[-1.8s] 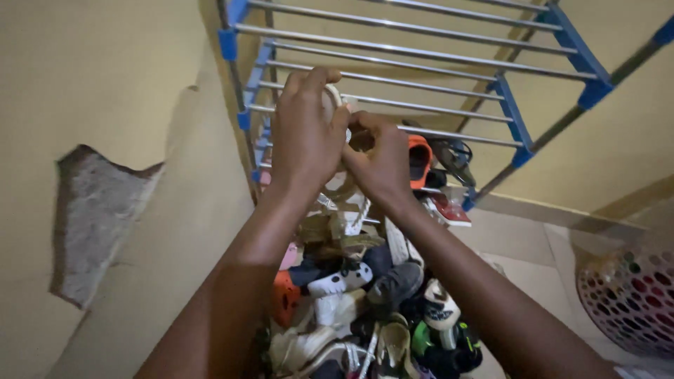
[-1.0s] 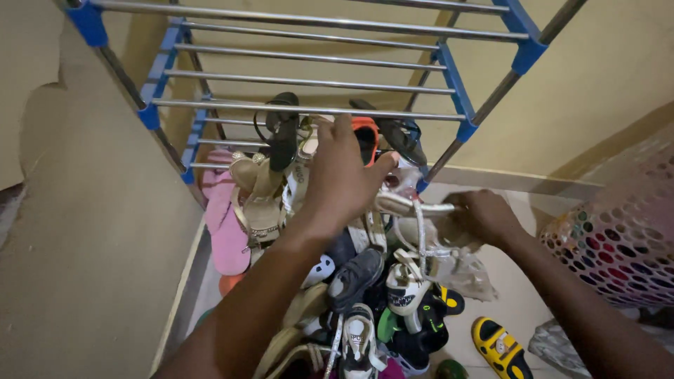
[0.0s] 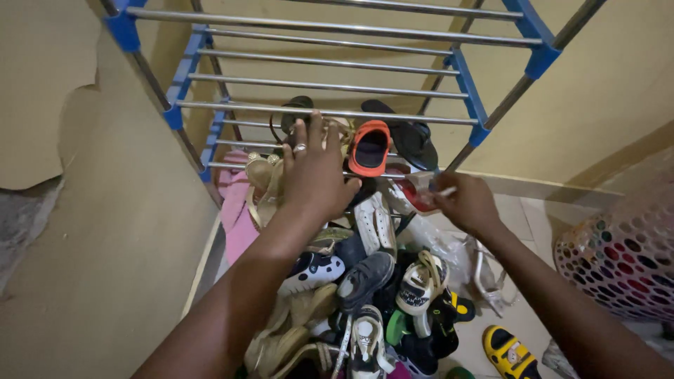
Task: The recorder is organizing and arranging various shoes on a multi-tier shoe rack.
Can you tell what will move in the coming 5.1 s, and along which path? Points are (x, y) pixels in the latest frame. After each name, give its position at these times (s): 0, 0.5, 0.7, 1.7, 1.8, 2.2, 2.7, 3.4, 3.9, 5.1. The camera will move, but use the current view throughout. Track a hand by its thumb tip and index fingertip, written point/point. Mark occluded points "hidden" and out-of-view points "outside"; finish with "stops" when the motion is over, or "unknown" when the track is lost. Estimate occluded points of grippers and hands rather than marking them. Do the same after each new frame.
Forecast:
green-edged glitter thong sandal: (339, 135) (315, 147) (317, 144) (321, 152) (323, 157) (302, 207) (281, 243) (187, 290) (138, 258) outside
orange clog with dark insole: (370, 147) (370, 147) (370, 147) (370, 147) (370, 147) (390, 175) (369, 188) (352, 223) (334, 194) (274, 141)
left hand: (356, 183)/(328, 122) (317, 214)/(304, 155) (312, 212)/(299, 154) (304, 225)/(299, 161) (309, 227)/(306, 162) (320, 234)/(321, 172) (325, 215)/(320, 185) (320, 254)/(299, 188) (318, 233)/(277, 179) (273, 157)/(229, 98)
right hand: (436, 199)/(437, 184) (333, 167)/(345, 144) (318, 153)/(341, 147) (334, 158)/(348, 153) (340, 169)/(352, 154) (346, 209)/(360, 177) (329, 238)/(339, 189) (301, 294)/(319, 211) (317, 273)/(323, 192) (264, 237)/(291, 144)

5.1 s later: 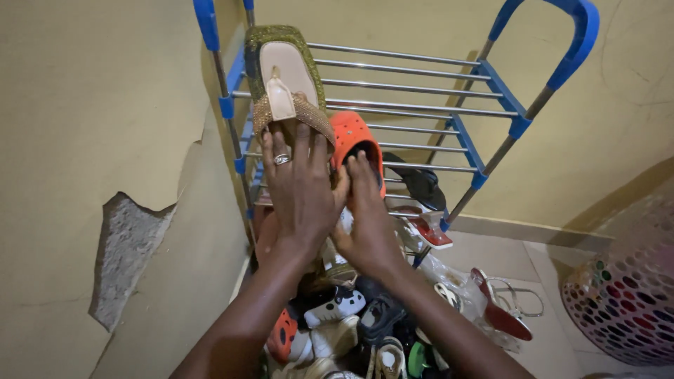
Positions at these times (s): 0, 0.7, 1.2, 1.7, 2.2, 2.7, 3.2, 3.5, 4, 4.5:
green-edged glitter thong sandal: (292, 114) (316, 123) (351, 172) (388, 218) (396, 251) (373, 264) (347, 291) (339, 300) (320, 320) (320, 320)
orange clog with dark insole: (356, 151) (360, 189) (404, 179) (437, 220) (442, 239) (422, 264) (392, 295) (382, 304) stops
left hand: (342, 165)/(318, 128) (352, 195)/(338, 147) (391, 216)/(369, 170) (424, 270)/(415, 226) (440, 295)/(429, 250) (406, 312)/(405, 267) (366, 331)/(370, 294) (346, 337)/(352, 308) (355, 261)/(353, 255) (380, 220)/(365, 179)
right hand: (331, 221)/(355, 156) (353, 173)/(350, 158) (415, 202)/(417, 171) (441, 244)/(438, 212) (441, 259)/(430, 237) (408, 283)/(399, 253) (375, 310)/(366, 284) (366, 320)/(356, 298) (375, 271)/(377, 244) (383, 225)/(397, 189)

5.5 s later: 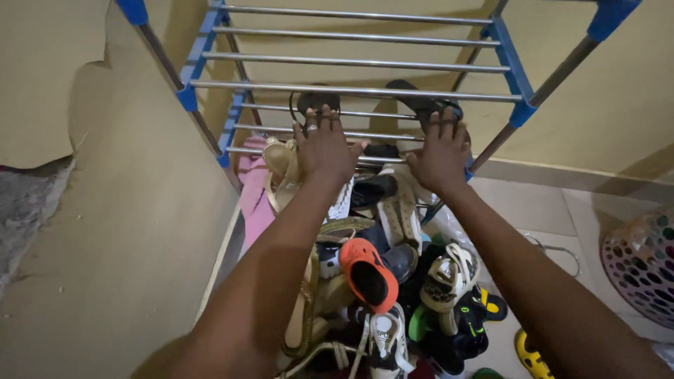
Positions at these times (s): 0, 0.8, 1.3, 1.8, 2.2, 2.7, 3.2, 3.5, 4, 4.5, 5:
orange clog with dark insole: (369, 274) (369, 274) (369, 274) (369, 274) (369, 274) (369, 274) (369, 274) (369, 274) (369, 274) (361, 286) (338, 302)
black thin-strap sandal: (317, 107) (338, 109) (371, 174) (406, 249) (419, 270) (433, 272) (426, 273) (422, 272) (407, 257) (404, 264) (422, 276)
black flip-flop: (425, 104) (399, 113) (409, 190) (432, 255) (448, 277) (472, 293) (488, 298) (482, 297) (447, 278) (443, 287) (447, 279)
left hand: (365, 143)/(330, 109) (342, 142)/(348, 124) (363, 225)/(381, 195) (400, 315)/(419, 276) (412, 330)/(423, 291) (425, 301)/(434, 284) (430, 326)/(433, 297) (403, 332)/(406, 291) (381, 328)/(384, 293) (364, 336)/(379, 299) outside/(360, 344)
right hand: (406, 157)/(436, 114) (419, 139)/(433, 120) (424, 194)/(434, 182) (434, 298)/(439, 278) (432, 313)/(433, 295) (451, 298)/(452, 274) (429, 317)/(440, 271) (426, 325)/(431, 269) (374, 281)/(383, 245) (372, 288)/(384, 272) (403, 312)/(403, 283)

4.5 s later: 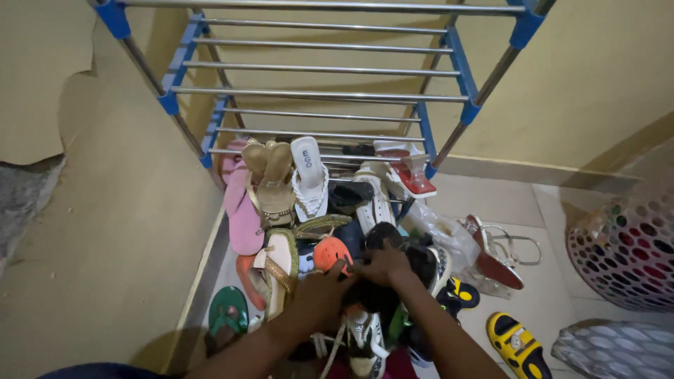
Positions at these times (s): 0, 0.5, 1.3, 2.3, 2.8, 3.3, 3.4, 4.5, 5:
orange clog with dark insole: (336, 263) (319, 283) (307, 283) stops
black thin-strap sandal: (381, 246) (399, 257) hidden hidden hidden hidden hidden hidden hidden
gold heeled sandal: (277, 184) (277, 184) (277, 184) (284, 176) (287, 171) (289, 172) (292, 173) (349, 214) (346, 247)
white braided sandal: (309, 178) (309, 178) (309, 178) (310, 174) (308, 172) (315, 166) (319, 167) (374, 236) (380, 267)
left hand: (342, 310)/(355, 276) (336, 357)/(341, 322) (303, 216)/(288, 161) (292, 164)/(294, 125) (295, 149)/(296, 129) (296, 142)/(299, 139) (291, 155)/(301, 144) (364, 182)/(366, 166) (358, 210)/(361, 196)
right hand: (352, 270)/(365, 257) (382, 292)/(383, 266) (310, 200)/(325, 155) (294, 155)/(306, 128) (300, 153)/(309, 128) (308, 147)/(318, 126) (311, 147)/(321, 125) (365, 207)/(381, 176) (375, 230)/(391, 210)

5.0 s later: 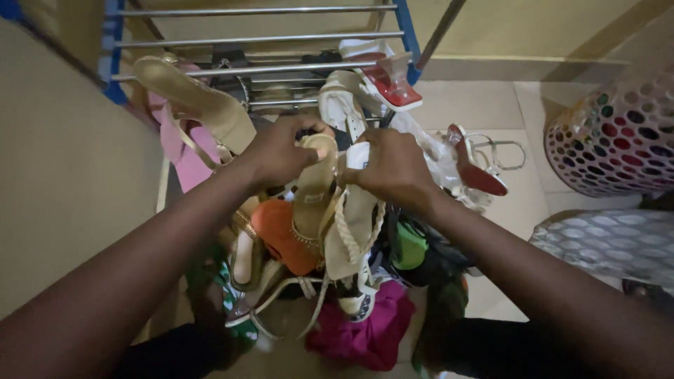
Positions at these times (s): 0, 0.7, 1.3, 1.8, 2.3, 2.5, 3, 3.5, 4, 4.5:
gold heeled sandal: (313, 195) (326, 197) (327, 196) (314, 198) (308, 199) (292, 211) stops
gold heeled sandal: (200, 103) (200, 103) (200, 103) (200, 103) (200, 103) (200, 103) (218, 135) (224, 97) (228, 92) (289, 110)
left hand: (323, 152)/(326, 134) (332, 158)/(339, 144) (342, 233)/(340, 174) (340, 240)/(340, 191) (317, 222)/(313, 211) (299, 208)/(293, 190) (212, 128)/(186, 69) (190, 66)/(172, 55) (175, 26)/(177, 30) outside/(231, 15)
right hand: (344, 173)/(361, 148) (362, 176)/(378, 157) (345, 207)/(347, 165) (334, 263)/(331, 201) (316, 222)/(318, 167) (311, 202)/(315, 154) (191, 140)/(188, 91) (181, 74)/(186, 47) (161, 27)/(178, 32) (232, 18)/(242, 21)

